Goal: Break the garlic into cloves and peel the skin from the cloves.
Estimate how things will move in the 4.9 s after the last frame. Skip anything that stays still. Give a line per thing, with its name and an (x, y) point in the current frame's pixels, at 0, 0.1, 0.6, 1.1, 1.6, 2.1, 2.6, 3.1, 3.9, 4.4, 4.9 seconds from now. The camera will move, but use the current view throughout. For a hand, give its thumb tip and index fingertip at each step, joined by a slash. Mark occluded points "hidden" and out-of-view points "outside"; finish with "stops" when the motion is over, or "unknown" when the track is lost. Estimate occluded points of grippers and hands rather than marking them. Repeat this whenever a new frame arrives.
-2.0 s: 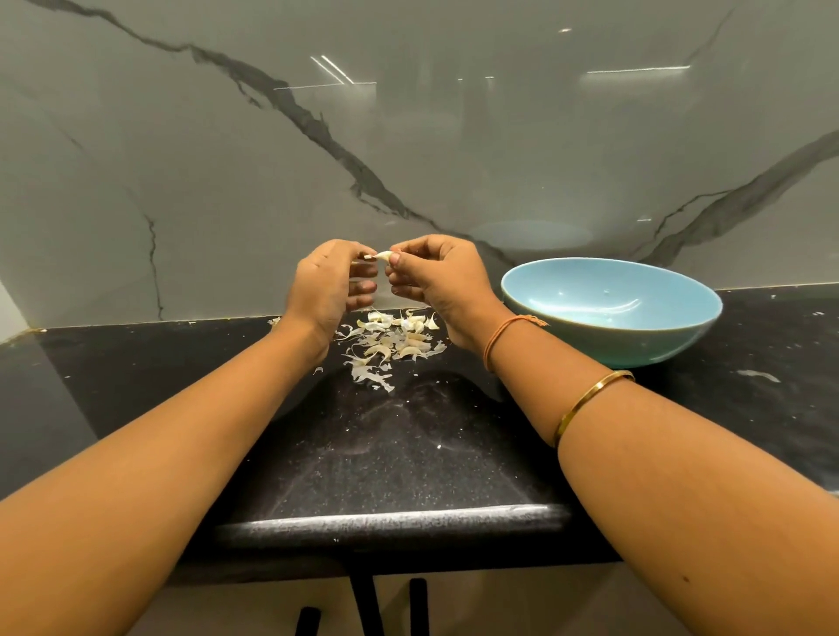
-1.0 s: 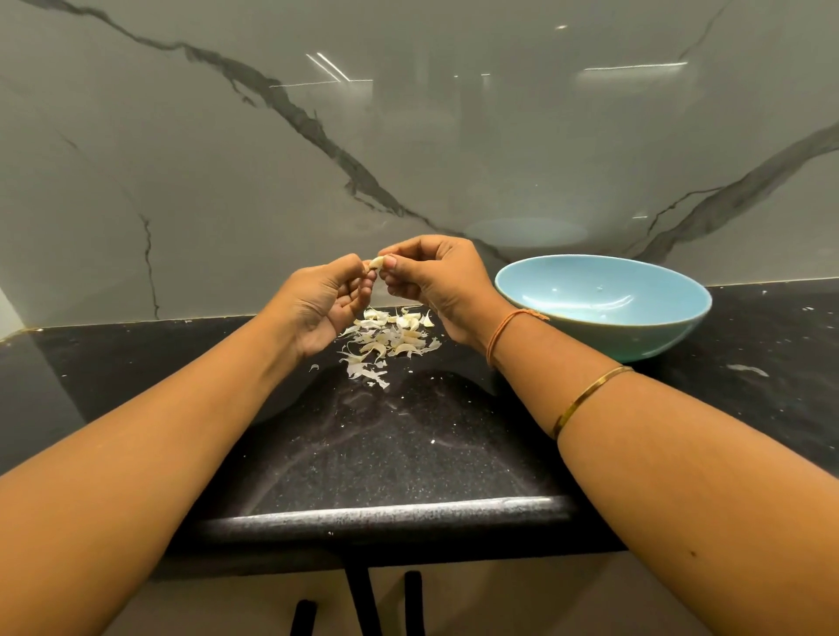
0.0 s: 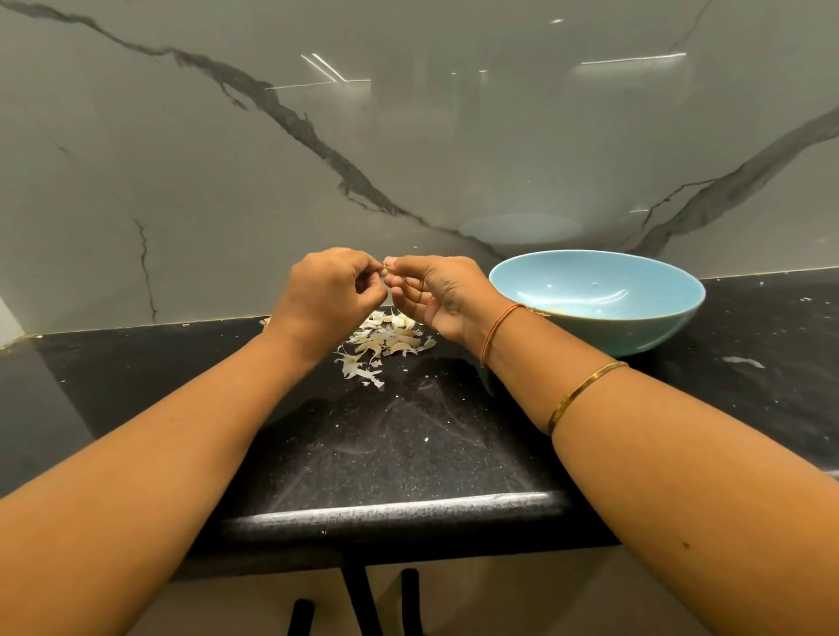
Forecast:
garlic clove: (384, 273) (383, 275) (377, 278) (383, 266) (382, 269) (378, 263) (374, 257) (378, 257) (385, 261) (375, 267) (357, 270)
left hand: (376, 273)/(377, 273) (374, 272)/(376, 273) (368, 275)/(379, 283) (370, 274)/(382, 277) (368, 270)/(378, 274) (379, 263)/(376, 270) (365, 260)/(373, 257) (367, 260)/(371, 253) (363, 265)/(365, 277) (369, 257)/(375, 259) (354, 256)/(354, 257)
right hand: (383, 269)/(385, 269) (383, 272)/(385, 271) (378, 274)/(381, 278) (394, 264)/(388, 257) (384, 272)/(382, 261) (374, 267)/(372, 259) (374, 258)/(377, 241) (382, 260)/(381, 245) (381, 282)/(381, 253) (369, 272)/(372, 268) (404, 269)/(399, 288)

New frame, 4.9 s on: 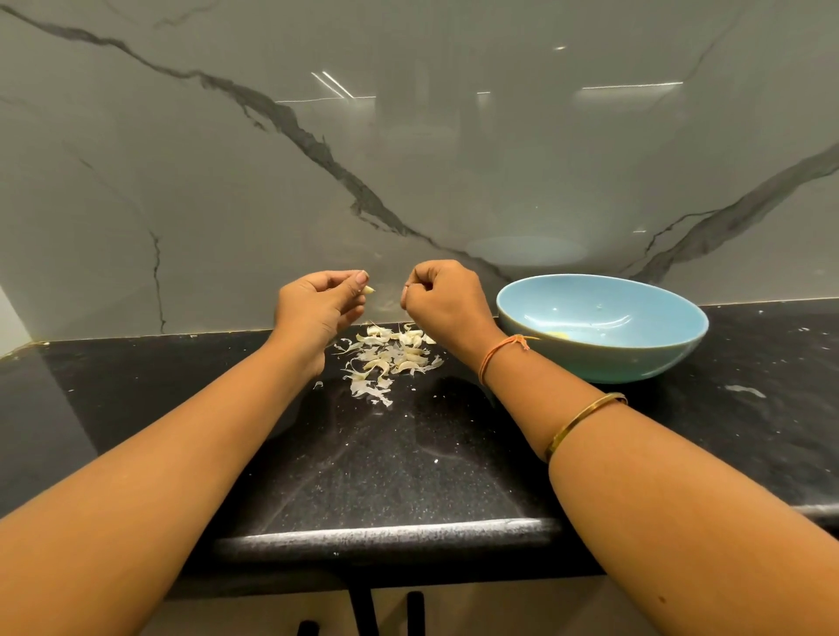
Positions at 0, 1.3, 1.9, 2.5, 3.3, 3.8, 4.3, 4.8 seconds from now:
garlic clove: (367, 288) (373, 286) (381, 289) (414, 265) hidden hidden hidden hidden
left hand: (365, 275)/(365, 276) (365, 274)/(369, 279) (373, 282)/(376, 279) (383, 292)/(387, 274) (375, 313)/(404, 316) (369, 298)/(383, 292) (370, 298)/(383, 296) (385, 309)/(395, 294)
right hand: (414, 288)/(409, 308) (407, 290)/(402, 295) (390, 278)/(390, 284) (416, 255)/(416, 254) (529, 272)/(525, 270) (375, 344)/(376, 343) (378, 353)/(375, 350) (406, 296)/(394, 293)

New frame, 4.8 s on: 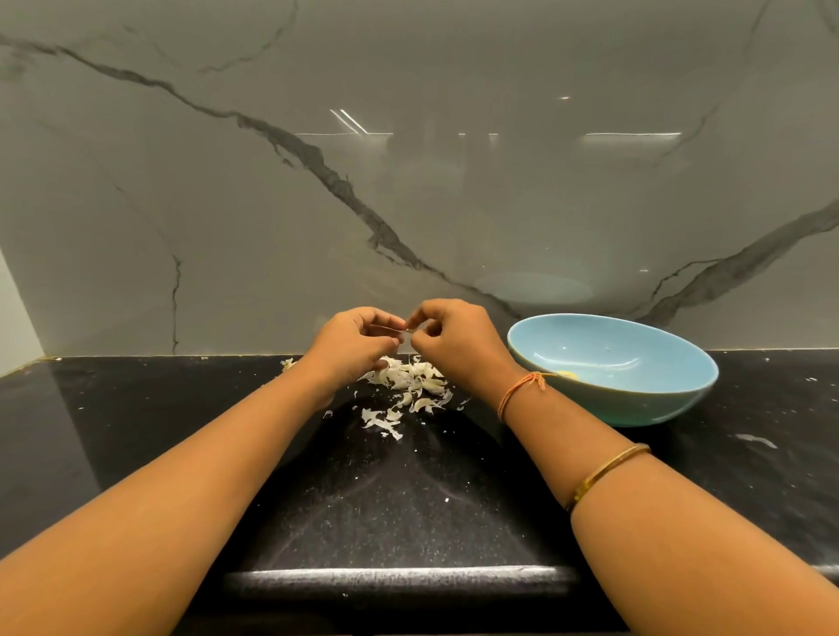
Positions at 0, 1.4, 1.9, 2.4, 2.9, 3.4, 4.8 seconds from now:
garlic clove: (408, 332) hidden (404, 328) (402, 326) (401, 328) (400, 311) (407, 314)
left hand: (397, 341)/(407, 326) (400, 345)/(398, 348) (408, 338)/(405, 331) (405, 337)/(401, 327) (405, 332)/(391, 287) (404, 322)/(403, 302) (399, 315)/(405, 305)
right hand: (419, 328)/(406, 325) (402, 328)/(408, 331) (414, 316)/(409, 321) (411, 315)/(404, 327) (412, 317)/(403, 332) (421, 323)/(418, 337) (413, 309)/(413, 314)

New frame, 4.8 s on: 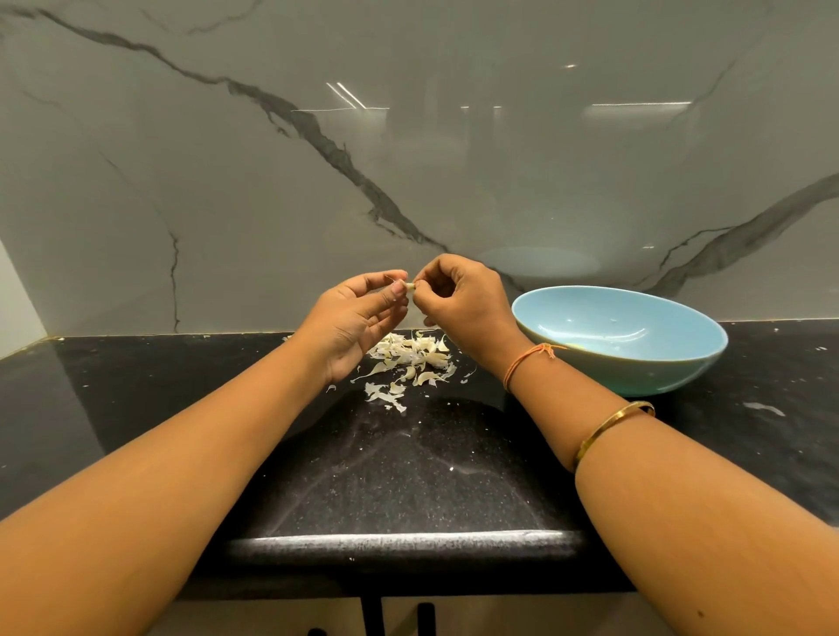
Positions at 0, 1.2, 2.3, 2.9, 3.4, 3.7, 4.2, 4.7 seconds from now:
garlic clove: (409, 287) (407, 288) (412, 287) (406, 297) (398, 295) (401, 296) (407, 298) (392, 290)
left hand: (401, 288)/(407, 277) (402, 289)/(411, 283) (406, 288)/(412, 282) (400, 292)/(405, 289) (389, 290)/(391, 288) (392, 291)/(395, 289) (398, 292)/(405, 291) (384, 285)/(389, 285)
right hand: (415, 282)/(415, 287) (413, 284)/(416, 299) (406, 289)/(411, 302) (425, 278)/(426, 290) (409, 293)/(406, 302) (403, 298)/(404, 306) (415, 297)/(416, 309) (403, 285)/(406, 293)

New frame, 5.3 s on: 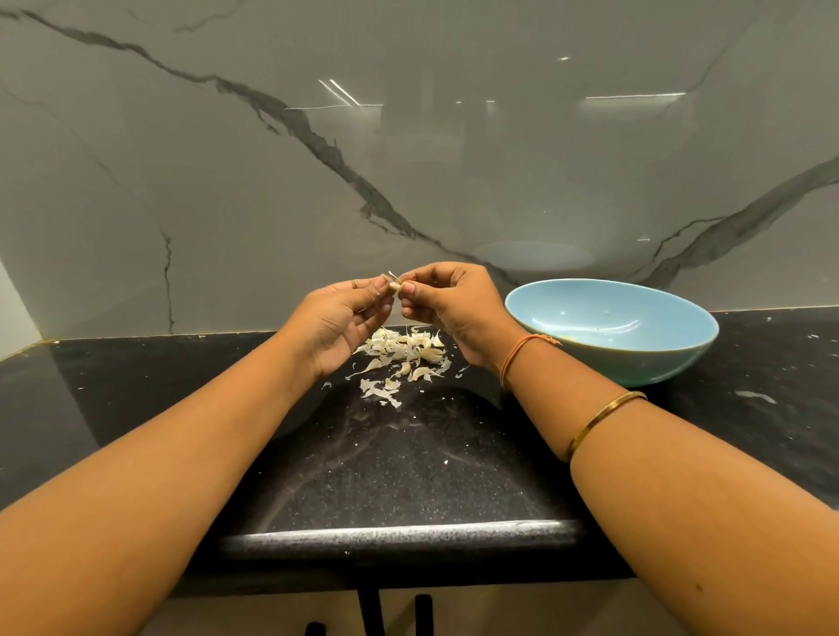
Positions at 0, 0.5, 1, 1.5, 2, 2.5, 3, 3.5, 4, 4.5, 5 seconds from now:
left hand: (386, 283)/(394, 282) (390, 287)/(394, 287) (372, 290)/(381, 281) (394, 295)/(398, 294) (395, 298)/(398, 299) (390, 294)/(395, 295) (394, 296)/(397, 297) (392, 296)/(395, 296) (392, 295)/(397, 295) (393, 276)/(395, 286) (361, 304)/(377, 290)
right hand: (402, 290)/(398, 287) (396, 298)/(393, 284) (398, 298)/(407, 268) (404, 300)/(407, 284) (396, 305)/(402, 291) (403, 300)/(397, 286) (398, 298)/(397, 283) (400, 301)/(395, 285) (406, 292)/(396, 289) (401, 294)/(390, 297) (413, 276)/(409, 278)

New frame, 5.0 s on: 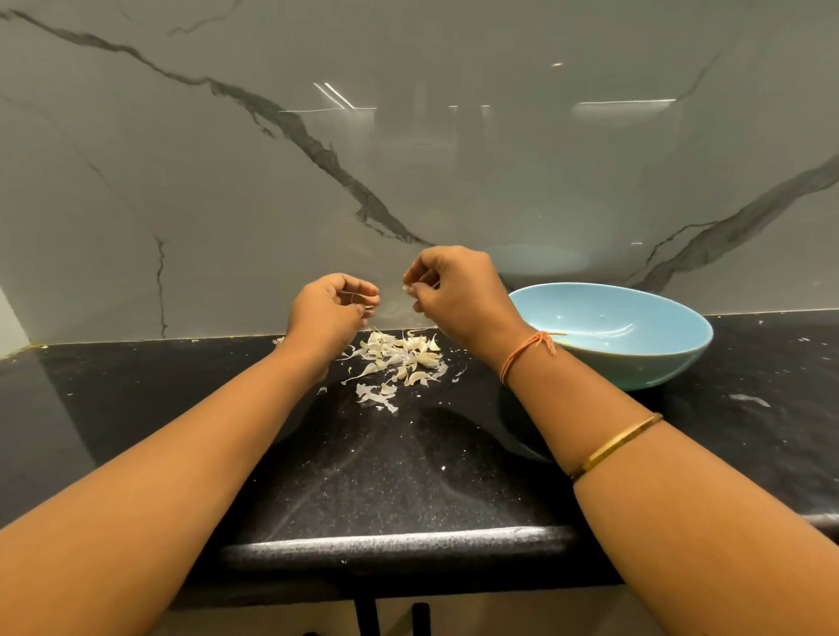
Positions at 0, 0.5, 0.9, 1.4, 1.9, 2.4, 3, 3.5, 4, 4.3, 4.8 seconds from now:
garlic clove: hidden hidden hidden hidden (406, 316) (393, 300) (395, 296) (395, 307) stops
left hand: (357, 308)/(373, 294) (369, 315)/(386, 301) (371, 302)/(378, 286) (356, 302)/(381, 301) (406, 326)/(412, 295) (399, 309)/(394, 298) (396, 303)/(395, 304) (395, 315)/(394, 321) (389, 319)/(391, 327) (383, 319)/(388, 328) (389, 314)/(390, 320)
right hand: (409, 280)/(406, 282) (526, 290)/(524, 281) (436, 273)/(419, 279) (393, 360)/(383, 364) (405, 297)/(407, 298) (410, 288)/(402, 298) (397, 291)/(401, 294) (398, 298)/(406, 311) (392, 303)/(403, 311) (389, 307)/(386, 308) (399, 323)/(416, 336)

